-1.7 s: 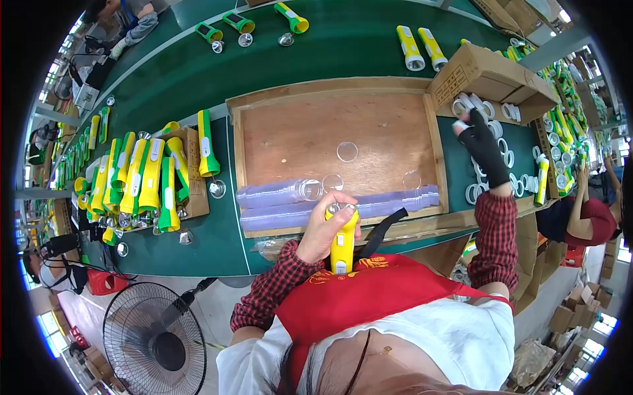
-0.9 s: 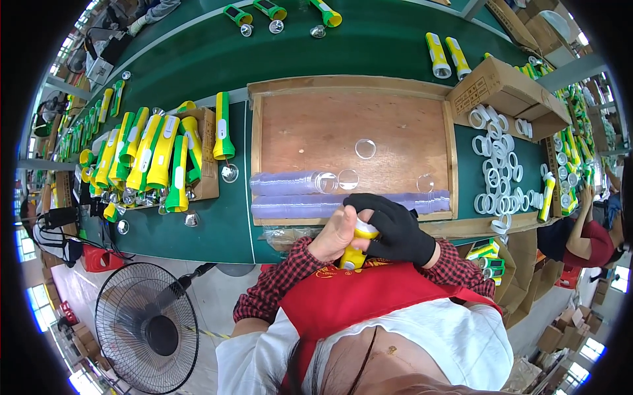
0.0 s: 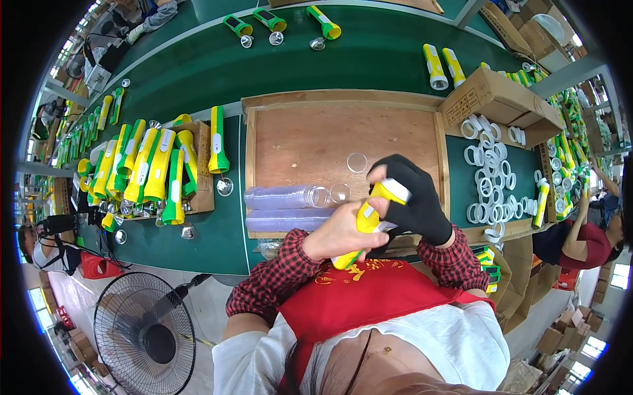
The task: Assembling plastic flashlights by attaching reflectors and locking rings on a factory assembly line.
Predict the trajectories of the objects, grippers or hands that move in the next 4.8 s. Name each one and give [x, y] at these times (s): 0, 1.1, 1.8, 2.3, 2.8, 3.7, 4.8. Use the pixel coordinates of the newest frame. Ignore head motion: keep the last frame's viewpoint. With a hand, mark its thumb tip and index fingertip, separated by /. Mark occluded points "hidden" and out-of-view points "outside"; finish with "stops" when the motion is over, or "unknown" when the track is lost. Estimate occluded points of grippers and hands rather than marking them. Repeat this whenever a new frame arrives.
yellow and green flashlight: [368, 219] [392, 41] [433, 64] stops
yellow and green flashlight: [323, 22] [323, 22] [357, 53] [363, 214] [350, 247] [372, 253] [352, 268]
silver reflector: [318, 43] hidden [387, 70] [388, 162] [349, 210] [366, 220] hidden
white locking ring: [396, 189] [413, 52] [437, 81] stops
left hand: [384, 239]/[380, 222] [326, 46]/[323, 28] [363, 79]/[370, 53] [368, 183]/[372, 174] [360, 209]/[362, 203] [367, 219]/[372, 216] [344, 215]/[374, 220]
right hand: [375, 207]/[373, 185] [402, 58]/[413, 50] [397, 71]/[392, 74] [385, 179]/[384, 165] [364, 166]/[364, 154] [464, 138]/[469, 130] [350, 253]/[354, 230]

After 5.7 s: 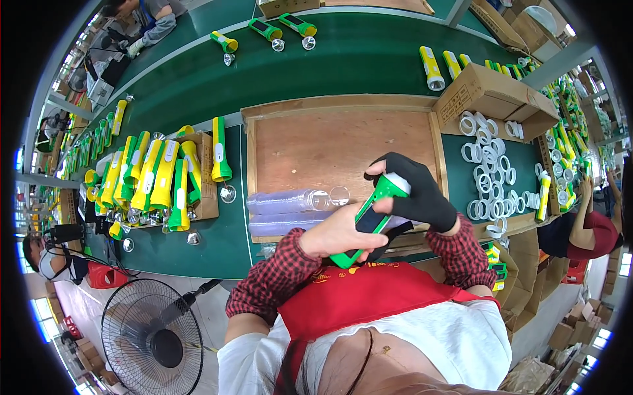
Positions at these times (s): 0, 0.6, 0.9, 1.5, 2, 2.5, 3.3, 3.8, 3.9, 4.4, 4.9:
yellow and green flashlight: [371, 217] [372, 188] [369, 211] [375, 191] [383, 187] [369, 183] [376, 206] [367, 156] [368, 161] [371, 141] [365, 103]
white locking ring: [398, 183] [398, 165] [406, 179] [406, 164] [415, 162] [398, 147] [418, 183] [398, 140] [393, 141] [390, 116] [393, 79]
left hand: [387, 245]/[381, 227] [365, 208]/[354, 185] [368, 241]/[378, 235] [378, 221]/[376, 198] [385, 220]/[381, 198] [376, 214]/[374, 206] [377, 233]/[385, 225] [363, 187]/[357, 172] [362, 186]/[355, 172] [370, 168]/[363, 161] [366, 128]/[365, 129]
right hand: [377, 206]/[372, 173] [380, 166]/[387, 154] [418, 176]/[380, 164] [382, 193]/[382, 149] [391, 184]/[389, 147] [411, 148]/[380, 136] [394, 199]/[383, 161] [382, 151]/[388, 135] [384, 146]/[383, 132] [394, 100]/[381, 113] [402, 70]/[379, 59]

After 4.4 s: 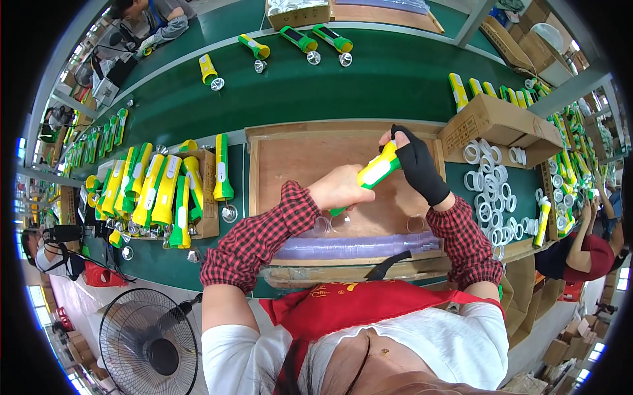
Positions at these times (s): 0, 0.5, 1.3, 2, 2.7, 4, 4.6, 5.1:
yellow and green flashlight: [374, 173] [371, 135] [412, 78] [438, 93] stops
yellow and green flashlight: [332, 39] [332, 39] [336, 38] [356, 134] [302, 286] [300, 283] stops
silver reflector: [345, 59] [345, 59] [345, 59] [400, 104] [290, 253] [291, 252] [284, 252] [288, 249]
white locking ring: [395, 148] [400, 111] [422, 110] [442, 109] stops
left hand: [371, 198]/[364, 190] [370, 160]/[368, 158] [346, 46]/[353, 35] [397, 130]/[383, 109] [291, 252]/[297, 243] [289, 252]/[295, 241] [282, 251]/[289, 241] unknown
right hand: [400, 133]/[386, 144] [410, 102]/[387, 87] [409, 98]/[415, 84] [404, 107]/[398, 100] [348, 222]/[339, 209] [341, 227]/[326, 217] [315, 224]/[293, 218] [329, 227]/[307, 213]

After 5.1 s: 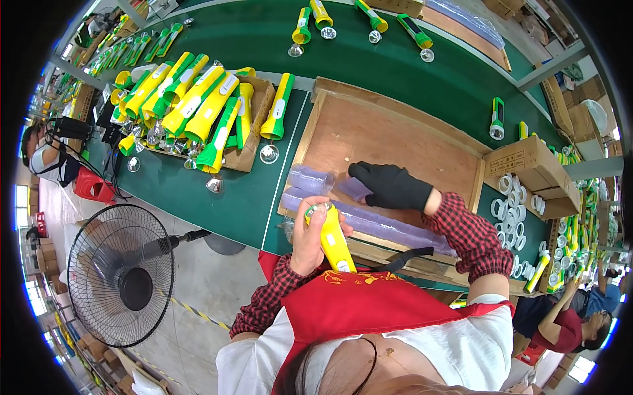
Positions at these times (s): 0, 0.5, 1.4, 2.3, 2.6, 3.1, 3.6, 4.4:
yellow and green flashlight: [340, 238] [345, 235] [386, 230] [399, 237] [396, 239] [401, 246] [402, 249] [426, 203]
silver reflector: [323, 208] [328, 207] hidden [371, 210] [375, 214] hidden hidden hidden
white locking ring: hidden hidden hidden hidden [500, 198] [413, 218] [417, 228] [454, 183]
short stack of clear lenses: [354, 188] [382, 181] [410, 169] stops
right hand: [367, 201]/[352, 180] [381, 185]/[381, 177] [423, 157]/[419, 162] [486, 205]/[492, 204] [492, 204]/[498, 201] [406, 232]/[401, 221] [396, 238]/[408, 219] [424, 201]/[437, 172]

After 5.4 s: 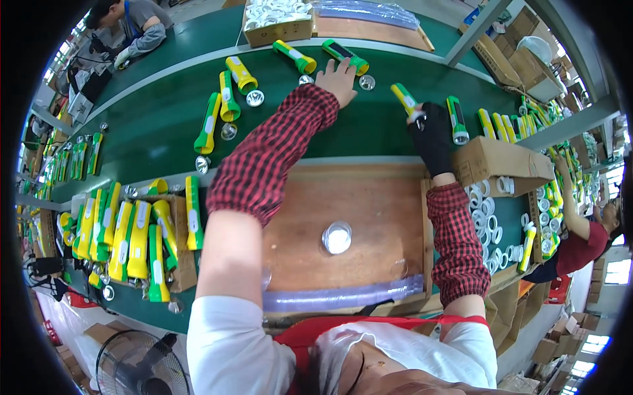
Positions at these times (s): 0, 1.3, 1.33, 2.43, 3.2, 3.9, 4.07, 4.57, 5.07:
yellow and green flashlight: [407, 103] [447, 189] stops
yellow and green flashlight: [345, 56] [330, 325] [327, 326] [329, 339] [323, 353] [345, 346] [335, 289] [342, 277] [340, 268]
silver reflector: [367, 83] [328, 301] [326, 303] [330, 319] hidden hidden hidden hidden hidden
white locking ring: [417, 118] [448, 216] stops
white locking ring: [456, 239] [456, 239] [456, 239] [456, 225] [329, 342] [368, 326] [361, 284] [372, 269] [368, 254]
left hand: [356, 93]/[354, 66] [339, 282]/[341, 271] [336, 286]/[338, 276] [336, 305]/[340, 295] [316, 311]/[345, 304] [349, 345]/[361, 334] [339, 289]/[327, 267] [333, 281]/[324, 260] [330, 276]/[321, 257]
right hand: [416, 117]/[420, 109] [350, 274]/[342, 253] [350, 270]/[344, 249] [447, 224]/[455, 220] [330, 334]/[329, 322] [361, 315]/[367, 291] [349, 278]/[360, 256] [346, 264]/[355, 244] [349, 252]/[357, 239]

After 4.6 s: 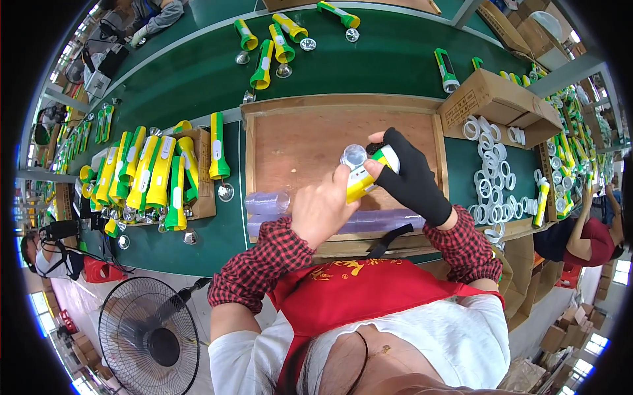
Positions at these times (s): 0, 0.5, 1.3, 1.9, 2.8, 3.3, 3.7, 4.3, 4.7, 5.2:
yellow and green flashlight: [362, 178] [361, 172] [409, 52] [417, 55] [434, 71] stops
yellow and green flashlight: [338, 14] [338, 14] [338, 14] outside [342, 242] [345, 247] [346, 243] [353, 248] [351, 248] [350, 261]
silver reflector: [352, 35] [352, 35] [352, 35] outside [340, 208] [342, 212] [346, 209] [351, 215] [349, 217] hidden
white locking ring: [391, 158] [387, 153] [422, 62] [426, 70] [436, 87] stops
white locking ring: hidden hidden hidden hidden hidden hidden hidden hidden [443, 164] [358, 238]
left hand: [353, 200]/[344, 177] [350, 194]/[342, 173] [366, 53]/[360, 33] [371, 46]/[378, 30] [354, 203]/[357, 198] [346, 208]/[356, 204] [341, 204]/[353, 202] [354, 214]/[359, 209] [357, 220]/[361, 212] [347, 227]/[369, 218]
right hand: [366, 168]/[373, 151] [368, 159]/[376, 153] [416, 64]/[423, 54] [403, 69]/[409, 67] [369, 174]/[366, 164] [360, 152]/[363, 147] [373, 155]/[373, 153] [463, 137]/[469, 128] [450, 162]/[447, 141] [353, 246]/[354, 229]

